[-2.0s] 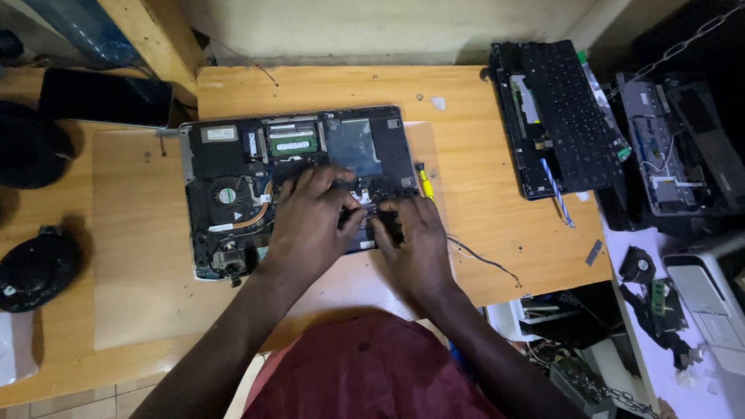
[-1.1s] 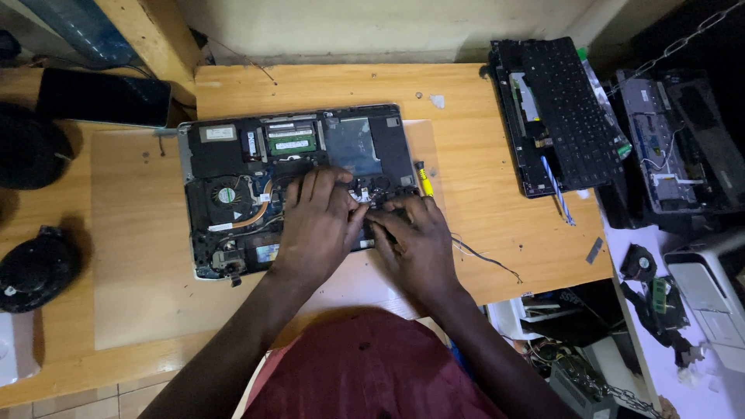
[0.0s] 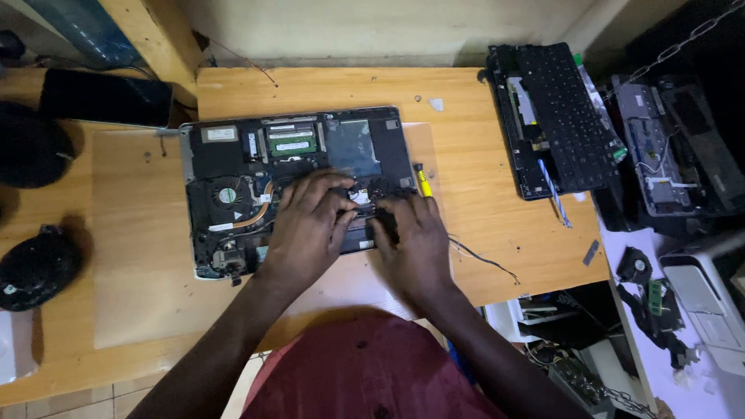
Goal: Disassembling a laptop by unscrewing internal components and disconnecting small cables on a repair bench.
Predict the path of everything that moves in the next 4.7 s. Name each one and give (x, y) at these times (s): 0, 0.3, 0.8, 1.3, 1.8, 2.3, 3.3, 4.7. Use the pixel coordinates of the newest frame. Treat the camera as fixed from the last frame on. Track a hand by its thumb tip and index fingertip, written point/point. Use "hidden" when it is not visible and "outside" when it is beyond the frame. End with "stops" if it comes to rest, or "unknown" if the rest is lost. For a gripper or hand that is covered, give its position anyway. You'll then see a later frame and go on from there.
yellow screwdriver: (425, 186) (422, 184) (463, 163) (410, 195) (410, 195) (409, 199) (408, 202) (409, 207)
thin black antenna cable: (468, 249) (483, 271) stops
left hand: (352, 213)/(353, 210) (351, 213)/(350, 210) (350, 218)/(346, 216) (352, 215)/(347, 213) (352, 215)/(346, 215) (353, 213)/(348, 212) (363, 205)/(350, 195) (368, 210)/(355, 195)
right hand: (376, 222)/(378, 206) (425, 195)/(431, 181) (461, 176)/(463, 180) (398, 204)/(397, 196) (400, 199)/(398, 194) (399, 202)/(397, 195) (398, 208)/(394, 206) (400, 211)/(397, 203)

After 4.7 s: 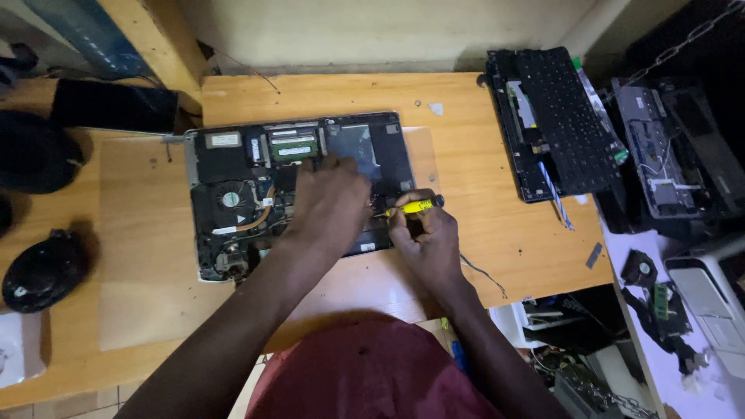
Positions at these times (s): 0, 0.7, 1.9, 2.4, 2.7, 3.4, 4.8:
yellow screwdriver: (409, 208) (428, 188) (395, 202) (440, 191) (415, 208) (410, 178) (387, 197)
thin black antenna cable: (475, 267) (475, 267) (512, 289) hidden hidden hidden (491, 262)
left hand: (368, 213)/(355, 198) (366, 209)/(368, 189) (352, 223)/(356, 214) (369, 212)/(363, 208) (363, 203)/(357, 205) (362, 198)/(357, 201) (330, 213)/(350, 204)
right hand: (400, 213)/(397, 205) (414, 188)/(407, 192) (382, 210)/(374, 200) (422, 189)/(416, 188) (389, 220)/(393, 203) (387, 182)/(388, 184) (366, 201)/(363, 196)

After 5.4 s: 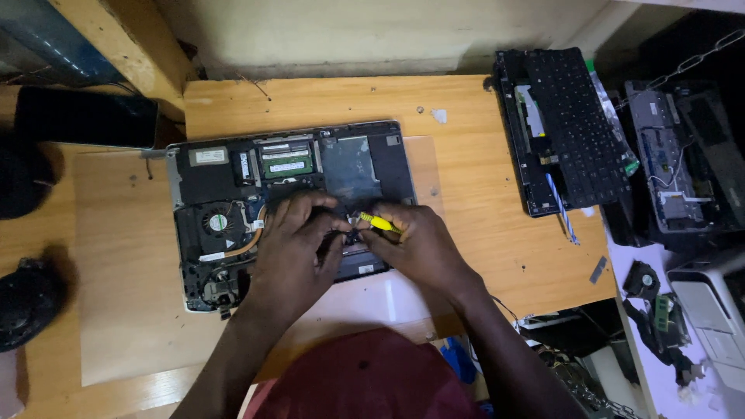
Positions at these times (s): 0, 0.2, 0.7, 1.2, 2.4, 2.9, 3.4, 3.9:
yellow screwdriver: (385, 225) (385, 229) (380, 239) (375, 262) (371, 283) (362, 278) (349, 283) (403, 245)
thin black antenna cable: (498, 301) (499, 305) (505, 308) (471, 291) (462, 293) (467, 292) (463, 290) (479, 289)
left hand: (338, 239)/(344, 231) (334, 236)/(342, 231) (338, 246)/(340, 238) (350, 262)/(351, 234) (348, 262)/(345, 242) (335, 266)/(341, 242) (334, 269)/(335, 245) (350, 261)/(346, 250)
right hand: (364, 234)/(366, 234) (367, 237)/(367, 236) (368, 246)/(367, 239) (370, 261)/(363, 254) (365, 277)/(355, 255) (363, 280)/(353, 256) (362, 285)/(347, 248) (386, 248)/(384, 221)

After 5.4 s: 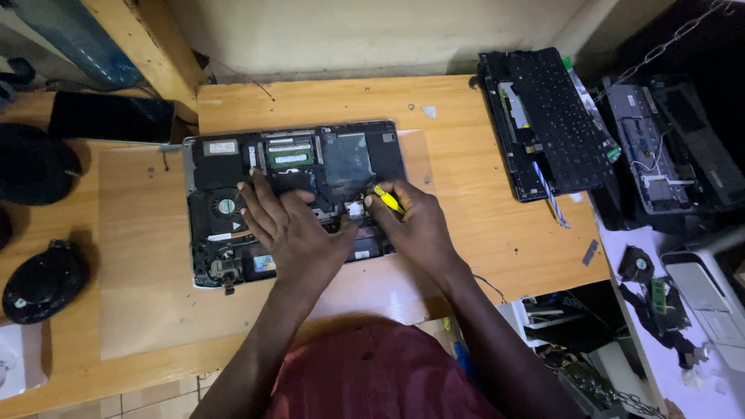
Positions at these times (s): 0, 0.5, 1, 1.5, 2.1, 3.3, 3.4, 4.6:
yellow screwdriver: (391, 203) (367, 243) (349, 251) (352, 257) (360, 266) (381, 184) (388, 183) (397, 207)
thin black antenna cable: (482, 279) (458, 258) (459, 257) (456, 261) (457, 264) hidden hidden (501, 280)
left hand: (345, 217)/(311, 203) (339, 225)/(315, 206) (334, 212)/(331, 205) (343, 203)/(339, 197) (349, 202)/(341, 200) (353, 218)/(348, 202) (357, 215)/(348, 203) (351, 198)/(345, 197)
right hand: (373, 200)/(372, 190) (360, 244)/(345, 216) (363, 255)/(349, 228) (357, 266)/(348, 232) (353, 267)/(345, 234) (384, 180)/(386, 170) (393, 176)/(397, 168) (374, 211)/(374, 201)

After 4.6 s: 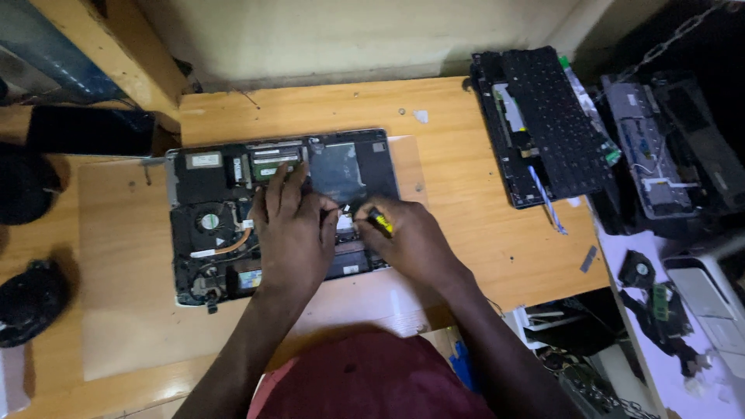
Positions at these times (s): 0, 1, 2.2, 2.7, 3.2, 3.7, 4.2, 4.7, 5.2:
yellow screwdriver: (383, 222) (381, 228) (353, 209) (348, 213) (343, 213) (329, 220) (333, 203) (328, 220) (336, 219)
left hand: (336, 211)/(330, 210) (314, 233)/(308, 225) (346, 252)/(348, 231) (343, 248)/(329, 229) (359, 253)/(334, 227) (353, 254)/(333, 224) (347, 257)/(332, 226) stops
right hand: (359, 226)/(359, 216) (368, 224)/(348, 205) (363, 191)/(362, 191) (355, 196)/(358, 198) (351, 195)/(351, 197) (325, 195)/(336, 201) (323, 207)/(322, 188) (326, 196)/(327, 199) (341, 197)/(331, 194)

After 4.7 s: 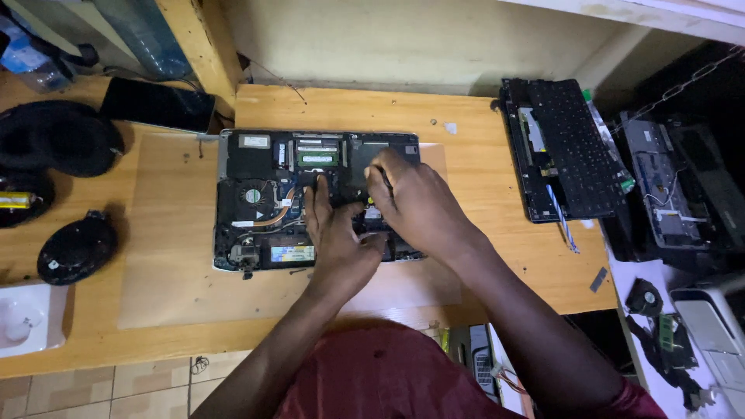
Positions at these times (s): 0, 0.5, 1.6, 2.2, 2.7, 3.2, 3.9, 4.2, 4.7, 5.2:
yellow screwdriver: (372, 196) (379, 196) (399, 209) (431, 209) stops
small wireless card with white label: (372, 213) (372, 213) (373, 212) (397, 192) stops
left hand: (379, 237)/(367, 210) (378, 238)/(367, 210) (372, 243)/(366, 209) (370, 222)/(358, 197) (360, 215)/(363, 209) (362, 213)/(361, 208) (378, 240)/(377, 229) (373, 236)/(379, 227) (364, 234)/(371, 225) (360, 235)/(375, 222)
right hand: (374, 173)/(373, 177) (387, 176)/(378, 173) (379, 204)/(385, 208) (408, 190)/(402, 192) stops

